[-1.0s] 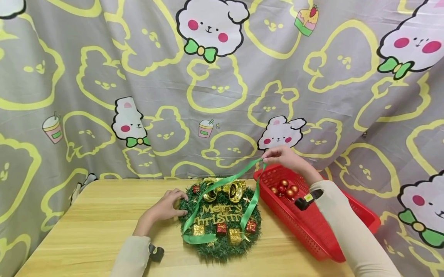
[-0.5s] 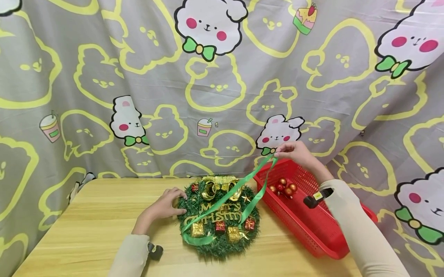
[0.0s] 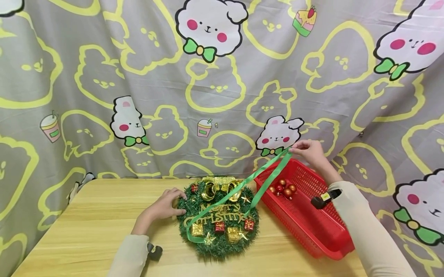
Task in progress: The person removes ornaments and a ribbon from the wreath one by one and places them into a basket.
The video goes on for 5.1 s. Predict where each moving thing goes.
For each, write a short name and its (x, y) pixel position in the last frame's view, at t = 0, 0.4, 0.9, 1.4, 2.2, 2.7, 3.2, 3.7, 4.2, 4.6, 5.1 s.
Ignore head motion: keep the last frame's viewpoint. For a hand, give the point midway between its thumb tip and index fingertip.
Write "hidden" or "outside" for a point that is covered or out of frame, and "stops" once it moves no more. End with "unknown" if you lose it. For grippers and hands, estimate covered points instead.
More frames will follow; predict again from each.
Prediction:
green satin ribbon: (258, 172) (269, 178) (283, 169) (299, 166) (312, 163) (283, 174) (277, 189) (274, 196) (278, 201) stops
right hand: (293, 150) (305, 145) (322, 140) (346, 120) (353, 114) (303, 147) (277, 172) (277, 192) (287, 206) (289, 208) (297, 214)

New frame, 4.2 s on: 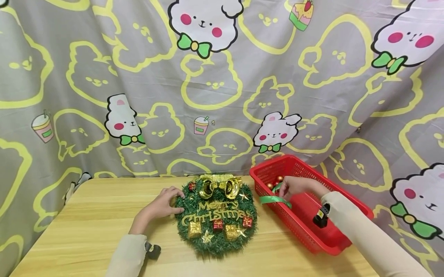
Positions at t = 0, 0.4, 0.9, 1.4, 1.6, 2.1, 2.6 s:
green satin ribbon: (276, 198) (278, 198) (279, 198) (282, 200) (286, 200) (280, 188) (280, 188)
right hand: (284, 202) (287, 205) (294, 211) (295, 212) (299, 217) (297, 215) (287, 202)

